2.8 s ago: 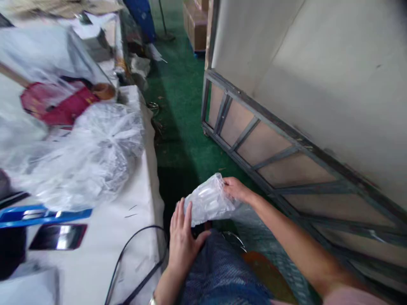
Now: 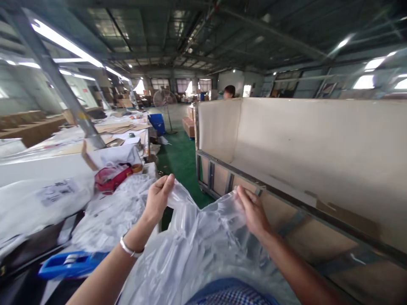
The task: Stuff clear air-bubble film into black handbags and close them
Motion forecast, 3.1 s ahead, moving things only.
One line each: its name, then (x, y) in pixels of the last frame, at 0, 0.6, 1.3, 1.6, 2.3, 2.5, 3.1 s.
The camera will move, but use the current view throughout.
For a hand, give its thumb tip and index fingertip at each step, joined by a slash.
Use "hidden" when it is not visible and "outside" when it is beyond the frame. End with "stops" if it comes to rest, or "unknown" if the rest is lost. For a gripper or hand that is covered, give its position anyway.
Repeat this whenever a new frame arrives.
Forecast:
clear air-bubble film piece: (169, 252) (79, 256) outside outside outside outside outside
long clear air-bubble film sheet: (237, 247) (212, 242) (197, 238) hidden hidden hidden hidden
left hand: (176, 176)/(173, 189) outside outside unknown

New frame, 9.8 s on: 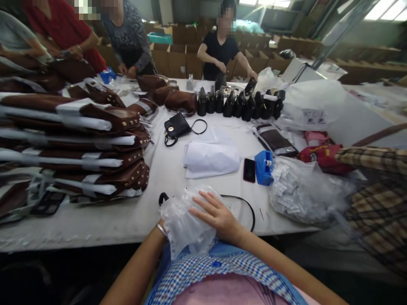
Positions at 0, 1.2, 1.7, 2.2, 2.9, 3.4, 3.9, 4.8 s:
clear air-bubble film piece: (189, 222) (204, 211) (197, 217) (193, 218) (194, 209) (199, 216) (202, 210) (207, 199)
black handbag with long strap: hidden (187, 209) (172, 207) (173, 207) (172, 211) (191, 211) (196, 206) (205, 206)
right hand: (204, 220)/(191, 212) (219, 213)/(200, 201) (201, 217)/(192, 194) (203, 213)/(188, 202) (207, 201)/(190, 198) (199, 211)/(192, 209) unknown

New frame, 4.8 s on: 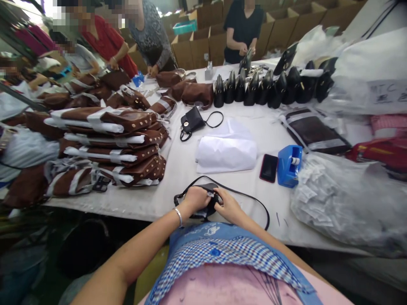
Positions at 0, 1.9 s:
clear air-bubble film piece: (211, 196) (199, 207)
black handbag with long strap: (207, 202) (196, 202)
left hand: (210, 196)/(206, 197) (191, 201)/(193, 202)
right hand: (217, 203)/(213, 189) (199, 196)/(200, 197)

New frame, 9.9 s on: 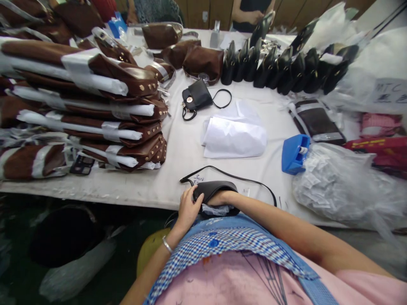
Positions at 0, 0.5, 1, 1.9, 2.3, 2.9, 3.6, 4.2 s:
clear air-bubble film piece: (215, 209) (216, 202) (214, 197) (209, 188) (234, 201) (231, 203) (230, 211) hidden
black handbag with long strap: (215, 193) (217, 192) (219, 190) (224, 188) (229, 199) (226, 196) (230, 204) (219, 201)
left hand: (201, 194)/(199, 186) (200, 192)/(202, 189) (210, 200)/(210, 186) (234, 204)/(238, 194) (232, 193)/(237, 191) (230, 195)/(230, 191) (221, 200)/(225, 196) (205, 202)/(209, 181)
right hand: (204, 201)/(200, 194) (204, 192)/(203, 196) (214, 203)/(209, 201) (244, 196)/(240, 185) (244, 200)/(240, 185) (242, 202)/(239, 182) (243, 203)/(244, 186) (224, 194)/(225, 197)

